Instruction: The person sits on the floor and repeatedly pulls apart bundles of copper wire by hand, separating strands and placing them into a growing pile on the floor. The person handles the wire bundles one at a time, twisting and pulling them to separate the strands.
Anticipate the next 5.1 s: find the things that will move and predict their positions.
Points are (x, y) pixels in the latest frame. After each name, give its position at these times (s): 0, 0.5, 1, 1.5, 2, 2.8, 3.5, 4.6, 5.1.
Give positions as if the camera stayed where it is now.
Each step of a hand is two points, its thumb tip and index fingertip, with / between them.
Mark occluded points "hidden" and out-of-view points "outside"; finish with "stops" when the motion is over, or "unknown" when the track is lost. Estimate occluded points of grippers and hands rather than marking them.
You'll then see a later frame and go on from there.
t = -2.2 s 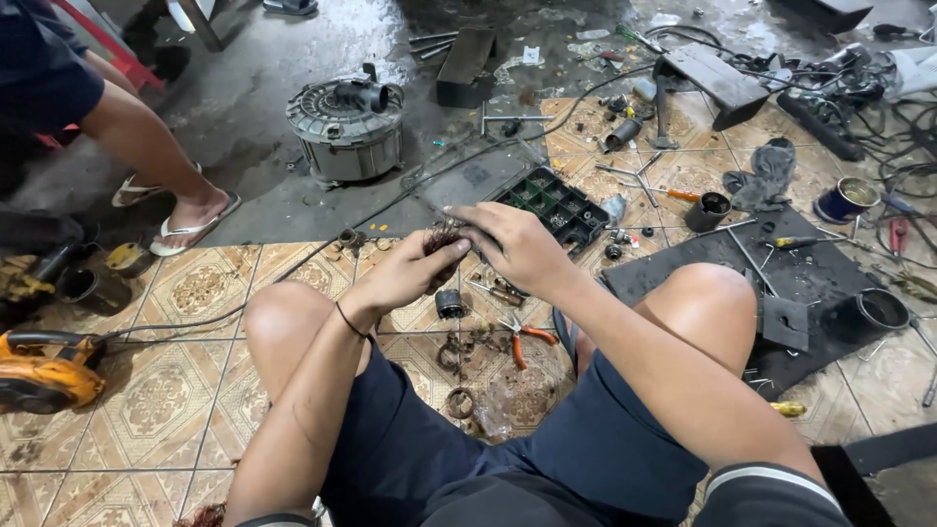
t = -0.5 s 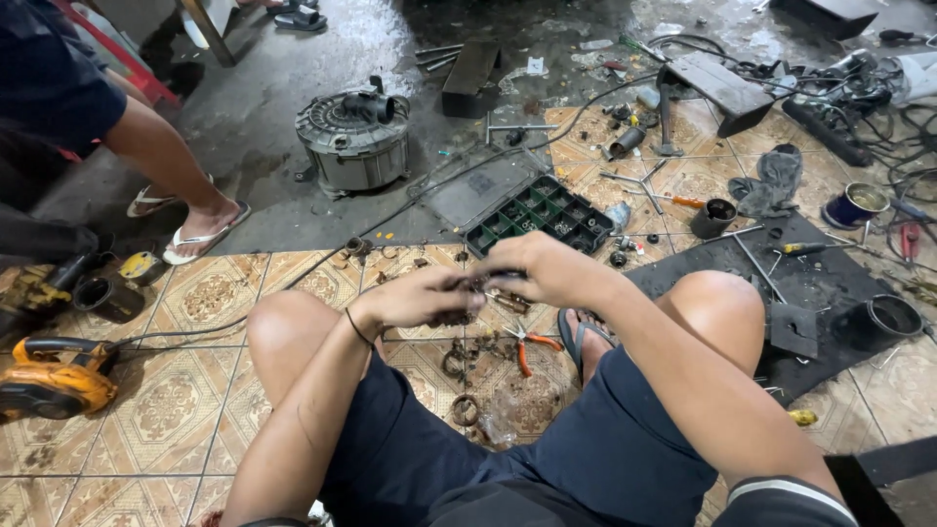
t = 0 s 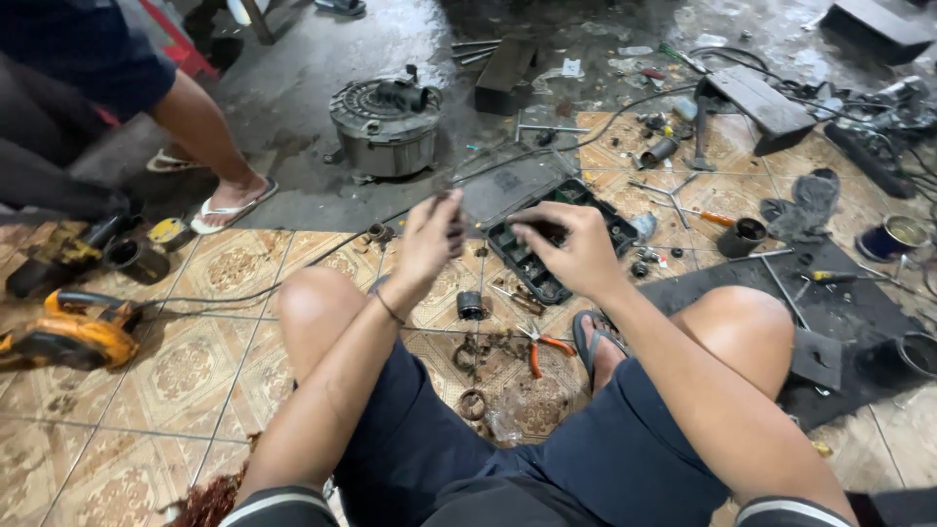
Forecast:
bundle of copper wire strands: (449, 222) (468, 216) (415, 196) (376, 184) (425, 211) (490, 236) (488, 215) (482, 226) (437, 218)
left hand: (457, 192)/(452, 217) (501, 209)/(497, 217) (394, 167)/(428, 189) (354, 156)/(380, 167) (421, 168)/(436, 191) (495, 253)/(483, 272) (496, 207)/(508, 199) (515, 247)/(498, 234) (437, 178)/(449, 195)
right hand: (514, 230)/(508, 221) (499, 233)/(490, 236) (474, 276)/(466, 271) (486, 273)/(479, 268) (490, 295)/(482, 289) (510, 242)/(511, 236) (495, 234)/(487, 229) (511, 234)/(501, 234) (488, 269)/(486, 275)

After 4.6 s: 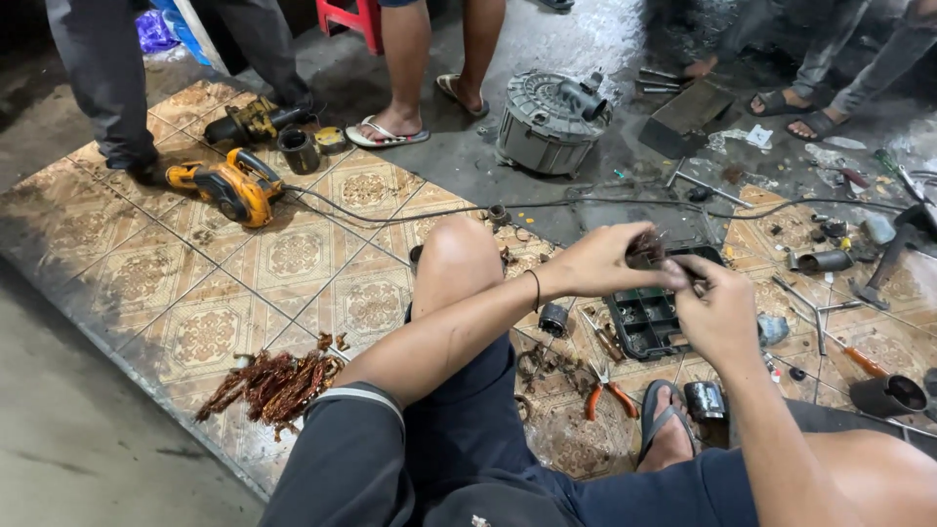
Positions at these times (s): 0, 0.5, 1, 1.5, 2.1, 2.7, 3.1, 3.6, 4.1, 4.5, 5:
bundle of copper wire strands: (646, 250) (614, 223) (604, 179) (596, 188) (615, 225) (639, 247) (641, 251) (632, 269) (611, 209) (600, 204) (586, 193)
left hand: (681, 284)/(658, 264) (637, 186)/(637, 207) (617, 159)/(635, 170) (603, 165)/(631, 182) (620, 169)/(618, 199) (663, 251)/(649, 262) (663, 262)/(669, 277) (649, 290)/(615, 296) (623, 167)/(651, 170) (612, 166)/(602, 189) (600, 141)/(598, 179)
right hand: (670, 270)/(659, 266) (635, 293)/(628, 298) (668, 257)/(652, 255) (734, 247)/(716, 243) (630, 286)/(619, 283) (657, 270)/(651, 270) (663, 278)/(670, 273) (671, 274)/(673, 260) (680, 268)/(671, 249) (636, 285)/(629, 262) (676, 309)/(655, 314)

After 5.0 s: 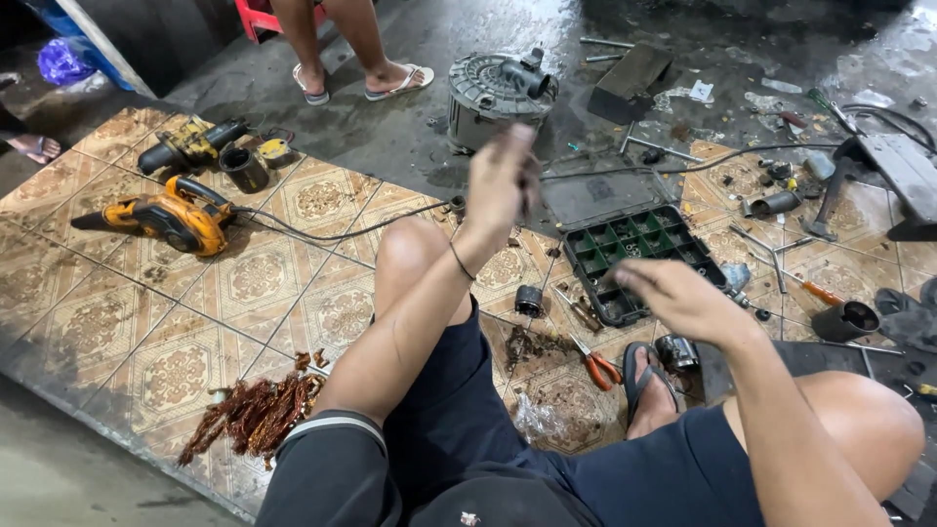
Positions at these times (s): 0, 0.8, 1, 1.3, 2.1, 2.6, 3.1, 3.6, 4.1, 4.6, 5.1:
bundle of copper wire strands: (521, 179) (577, 268) (579, 215) (565, 202) (531, 171) (604, 244) (550, 202) (487, 152) (595, 225) (559, 216) (581, 204)
left hand: (525, 124)/(531, 162) (599, 286)/(570, 291) (595, 199)/(604, 222) (585, 178)/(589, 192) (562, 163)/(572, 169) (614, 264)/(610, 270) (555, 143)/(563, 174) (502, 114)/(494, 105) (602, 203)/(610, 241) (569, 154)/(579, 189) (603, 212)/(600, 196)
right hand: (628, 279)/(611, 286) (663, 238)/(652, 245) (663, 228)/(651, 222) (630, 220)/(630, 208) (609, 273)/(598, 270) (636, 238)/(632, 233) (597, 256)/(588, 249) (592, 278)/(597, 300) (618, 236)/(616, 229) (610, 248)/(596, 232) (572, 292)/(566, 306)

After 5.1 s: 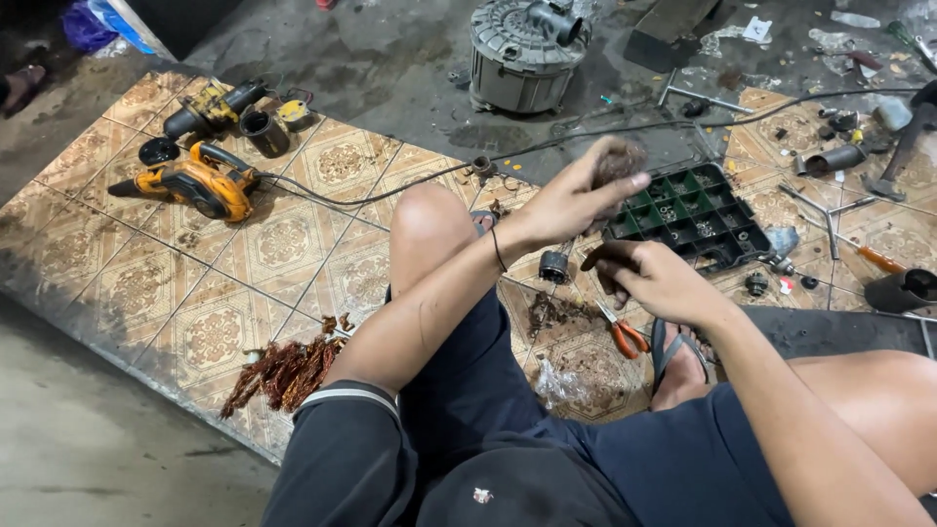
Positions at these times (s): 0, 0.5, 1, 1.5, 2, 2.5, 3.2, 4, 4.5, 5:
bundle of copper wire strands: (615, 170) (563, 157) (636, 215) (597, 203) (563, 146) (557, 135) (613, 234) (574, 171) (571, 156) (608, 228)
left hand: (639, 180)/(637, 161) (595, 128)/(603, 129) (660, 229)/(650, 236) (642, 166)/(647, 165) (562, 108)/(568, 124) (586, 117)/(590, 128) (635, 264)/(617, 258) (591, 119)/(584, 155) (610, 157)/(614, 141) (642, 228)/(610, 260)
right hand: (601, 266)/(593, 281) (688, 222)/(663, 223) (667, 222)/(666, 214) (649, 216)/(636, 222) (592, 289)/(578, 300) (614, 243)/(598, 232) (674, 198)/(652, 206) (589, 233)/(578, 230) (609, 257)/(608, 272) (654, 210)/(652, 224)

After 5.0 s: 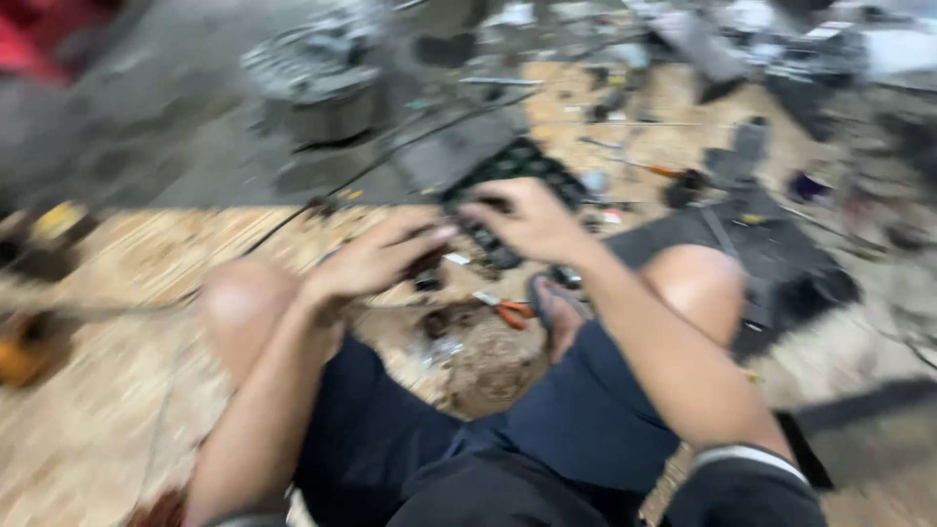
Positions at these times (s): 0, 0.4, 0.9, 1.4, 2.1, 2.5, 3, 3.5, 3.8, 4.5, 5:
bundle of copper wire strands: (425, 237) (416, 203) (428, 215) (373, 171) (433, 223) (382, 188) (370, 167) (439, 216) (410, 220) (410, 188) (397, 191)
left hand: (453, 227)/(440, 265) (374, 134)/(412, 174) (452, 203)/(442, 194) (418, 156)/(397, 158) (459, 225)/(468, 235) (347, 121)/(381, 142) (397, 160)/(408, 161) (459, 230)/(455, 239) (434, 181)/(440, 195) (452, 174)/(415, 191) (420, 157)/(400, 176)
right hand: (463, 204)/(469, 216) (439, 229)/(424, 231) (425, 262)/(435, 275) (460, 233)/(437, 230) (467, 207)/(458, 197) (445, 255)/(445, 259) (452, 260)/(448, 259) (470, 197)/(466, 200) (471, 200)/(460, 203) (443, 228)/(448, 246) (439, 235)/(440, 255)

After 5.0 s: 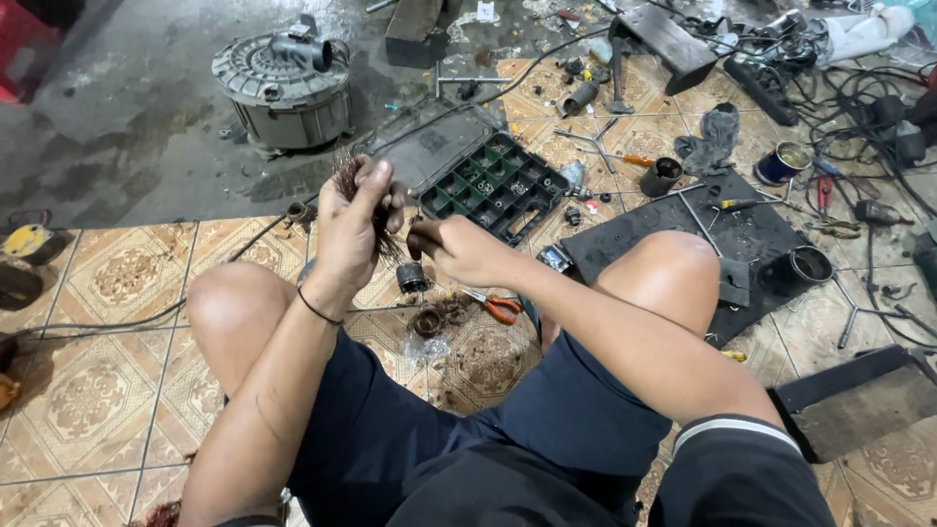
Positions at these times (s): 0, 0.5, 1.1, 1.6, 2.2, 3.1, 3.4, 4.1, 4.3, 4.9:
bundle of copper wire strands: (366, 198) (378, 197) (393, 204) (337, 180) (407, 204) (318, 199) (315, 190) (434, 225) (424, 222) (416, 222)
left hand: (386, 163)/(368, 183) (434, 208)/(413, 187) (437, 207)/(415, 195) (360, 144)/(355, 146) (429, 194)/(442, 199) (295, 143)/(316, 173) (306, 143)/(322, 165) (457, 254)/(440, 234) (450, 245)/(444, 229) (430, 228)/(429, 236)
right hand: (412, 239)/(415, 259) (433, 238)/(441, 252) (430, 251)/(442, 263) (427, 272)/(434, 290) (436, 215)/(436, 239) (415, 232)/(407, 238) (404, 241)/(395, 244) (482, 254)/(471, 260) (453, 223)/(461, 245) (444, 225)/(454, 248)

